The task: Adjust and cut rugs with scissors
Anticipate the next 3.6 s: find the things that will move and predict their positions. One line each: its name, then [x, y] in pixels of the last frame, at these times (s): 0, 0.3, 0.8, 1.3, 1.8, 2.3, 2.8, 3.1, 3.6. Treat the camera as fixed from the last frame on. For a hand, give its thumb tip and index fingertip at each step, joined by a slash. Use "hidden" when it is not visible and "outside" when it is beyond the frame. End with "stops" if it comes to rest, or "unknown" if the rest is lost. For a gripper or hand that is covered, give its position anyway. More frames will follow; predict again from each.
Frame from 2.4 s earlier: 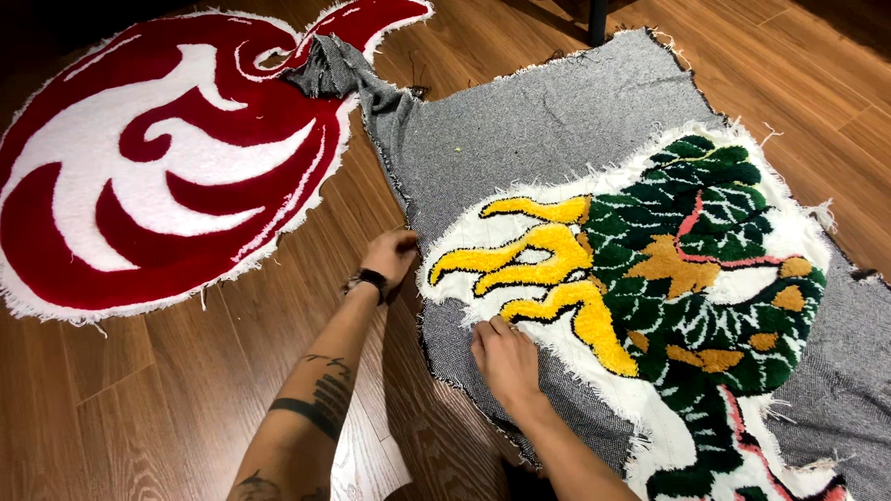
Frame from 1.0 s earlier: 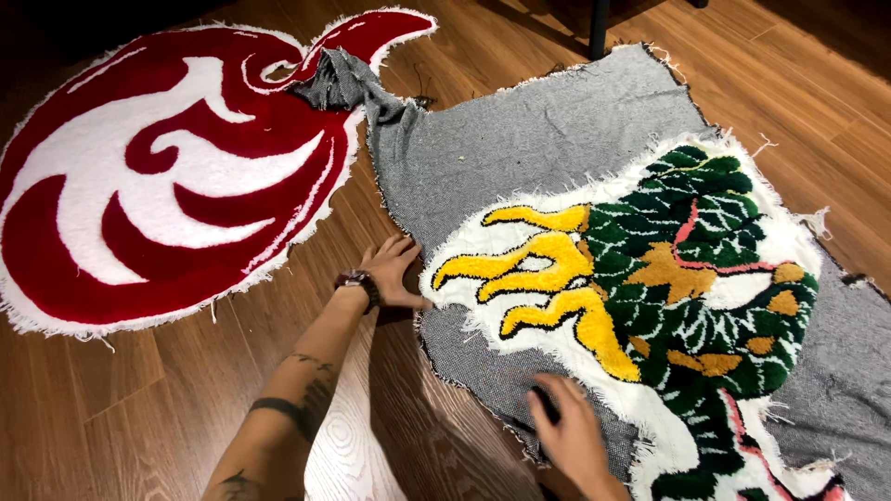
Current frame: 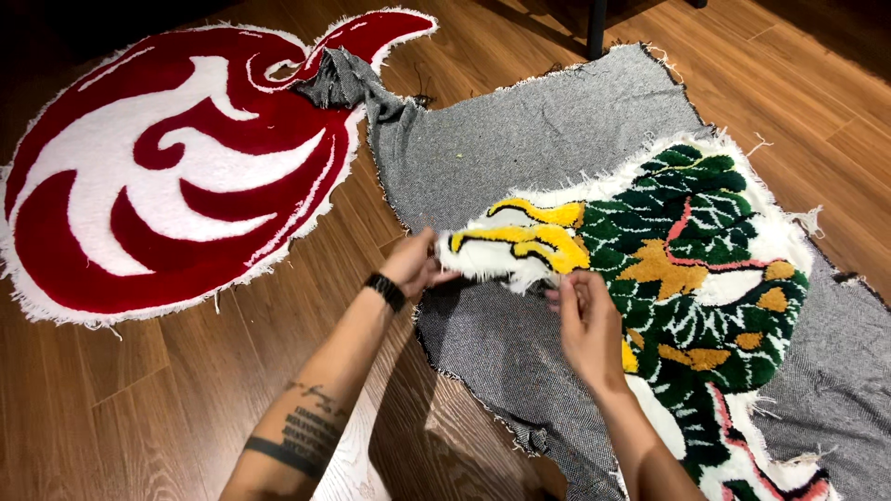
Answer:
green and yellow tufted dragon rug: [663, 296] [661, 295] [662, 297] [674, 302] [677, 311] [656, 307] [711, 340] [732, 351] [736, 364]
gray frayed backing cloth: [562, 153] [562, 153] [562, 153] [562, 153] [568, 161] [574, 166] [576, 167] [592, 157] [592, 157]
left hand: [440, 238]/[449, 241] [426, 279]/[430, 286] [429, 302]/[425, 308] [452, 312]/[451, 298] [487, 396]/[488, 348] outside/[619, 442] outside/[623, 467] outside/[623, 475] outside/[613, 490]
right hand: [565, 287]/[562, 284] [518, 353]/[510, 339] [519, 361]/[515, 354] [610, 446]/[603, 427] outside [829, 490]/[830, 477] outside outside outside

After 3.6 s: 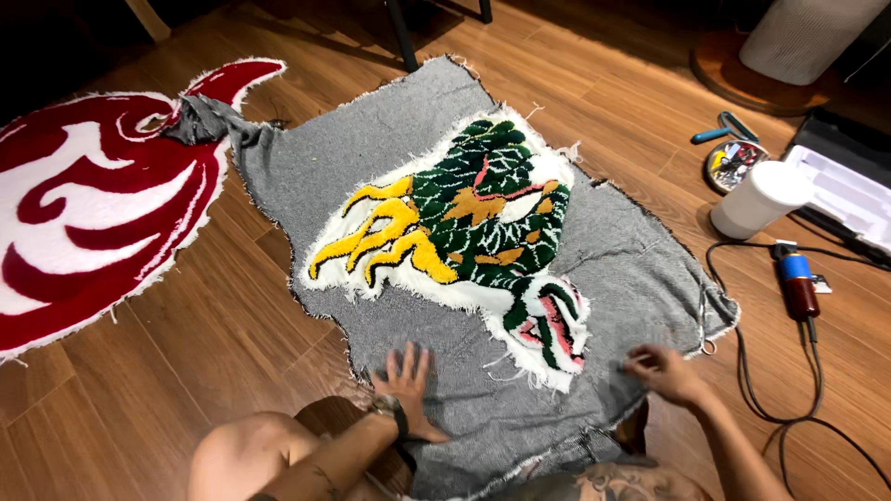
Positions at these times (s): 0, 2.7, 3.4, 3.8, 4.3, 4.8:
left hand: [441, 446]/[426, 348] [479, 207]/[510, 179] [472, 248]/[498, 216] [477, 252]/[502, 219] [562, 317]/[573, 303] [616, 331]/[594, 328]
right hand: [629, 360]/[630, 361] [701, 459]/[729, 463] [572, 388]/[571, 398] [531, 452]/[532, 470] [568, 379]/[569, 391] [590, 371]/[595, 376]

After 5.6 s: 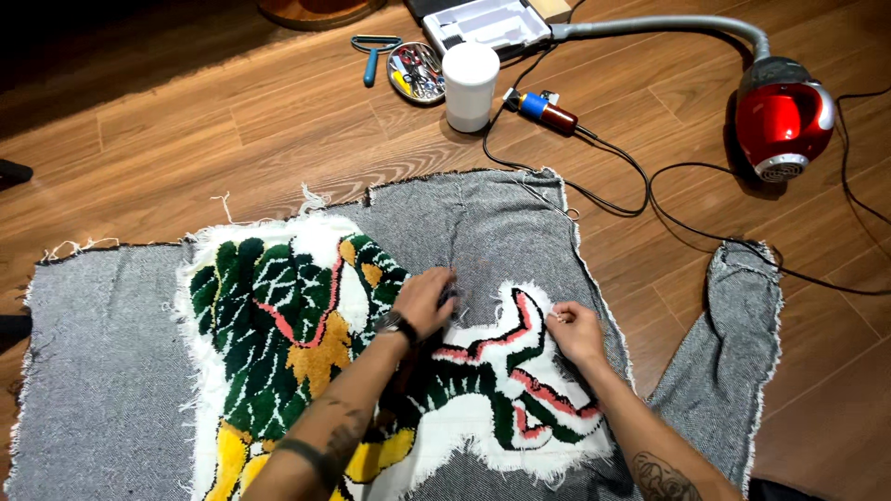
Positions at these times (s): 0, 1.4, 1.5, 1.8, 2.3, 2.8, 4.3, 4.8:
left hand: [453, 301]/[457, 277] [421, 350]/[413, 321] [416, 351]/[407, 320] [399, 348]/[371, 299] [390, 317]/[364, 284] [391, 310]/[392, 270] [373, 252]/[372, 248] [366, 243]/[361, 239]
right hand: [544, 318]/[550, 307] [403, 283]/[418, 302] [394, 277]/[414, 297] [405, 257]/[409, 267] [397, 275]/[400, 264] [399, 245]/[409, 235] [387, 239]/[393, 240] [385, 240]/[384, 237]

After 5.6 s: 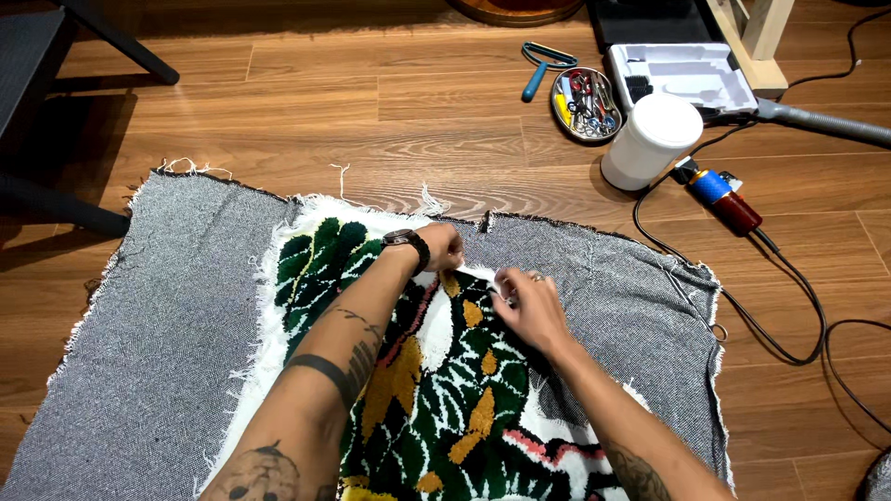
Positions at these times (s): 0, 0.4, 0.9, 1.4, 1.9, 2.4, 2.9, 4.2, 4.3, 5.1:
left hand: [460, 263]/[454, 264] [468, 250]/[464, 247] [505, 317]/[494, 279] [523, 336]/[507, 293] [519, 346]/[508, 305] [520, 345]/[510, 306] [524, 389]/[526, 348] [513, 351]/[511, 357] [511, 353]/[510, 357] [510, 359]/[521, 349]
right hand: [491, 302]/[495, 288] [486, 267]/[489, 262] [507, 262]/[514, 259] [529, 319]/[528, 315] [525, 328]/[526, 326] [536, 327]/[542, 331] [539, 390]/[537, 389] [538, 376]/[534, 370] [534, 373]/[528, 365] [527, 389]/[533, 374]

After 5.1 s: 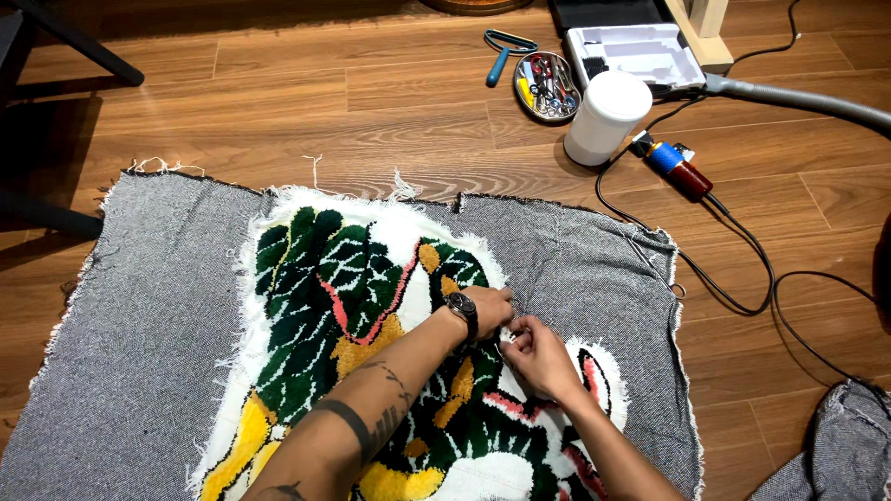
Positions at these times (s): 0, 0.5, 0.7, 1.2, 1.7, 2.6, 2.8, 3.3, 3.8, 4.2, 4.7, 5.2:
left hand: [489, 329]/[499, 320] [496, 332]/[493, 323] [505, 343]/[498, 313] [484, 320]/[492, 286] [379, 300]/[368, 261] [259, 225]/[253, 204] [256, 208]/[247, 193] [350, 245]/[358, 216] [291, 230]/[279, 201] [236, 224]/[226, 204] [245, 217]/[227, 198] [260, 220]/[236, 204]
right hand: [504, 351]/[509, 338] [513, 348]/[512, 347] [514, 347]/[515, 351] [476, 361]/[488, 323] [425, 316]/[446, 271] [412, 276]/[440, 239] [413, 278]/[440, 239] unknown

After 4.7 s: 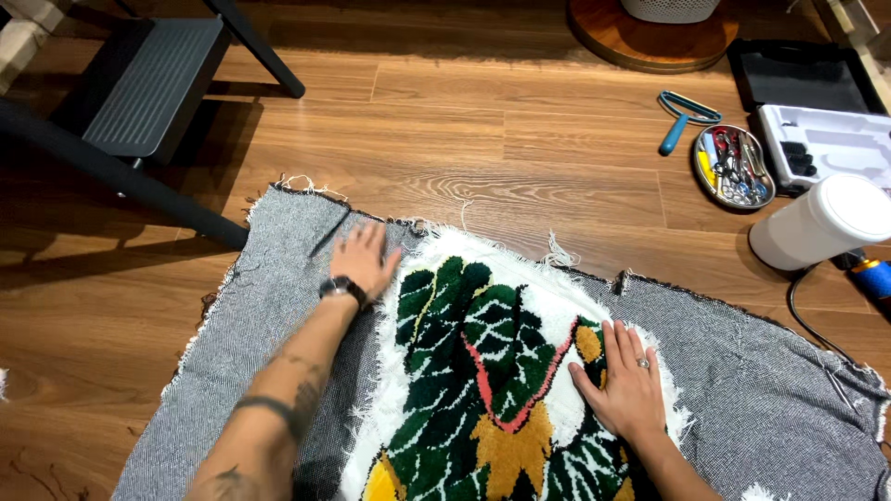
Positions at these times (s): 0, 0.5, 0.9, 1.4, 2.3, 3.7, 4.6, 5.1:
gray frayed backing cloth: [313, 381] [313, 371] [321, 374] [323, 395] [324, 399] [286, 413] [272, 465] [338, 429]
left hand: [398, 253]/[379, 227] [415, 261]/[386, 235] [402, 260]/[385, 234] [421, 284]/[402, 254] [365, 313]/[336, 283] outside outside outside
right hand: [572, 364]/[605, 320] [623, 346]/[642, 314] [701, 348]/[724, 317] [697, 349]/[725, 322] [774, 426]/[801, 386] outside outside outside

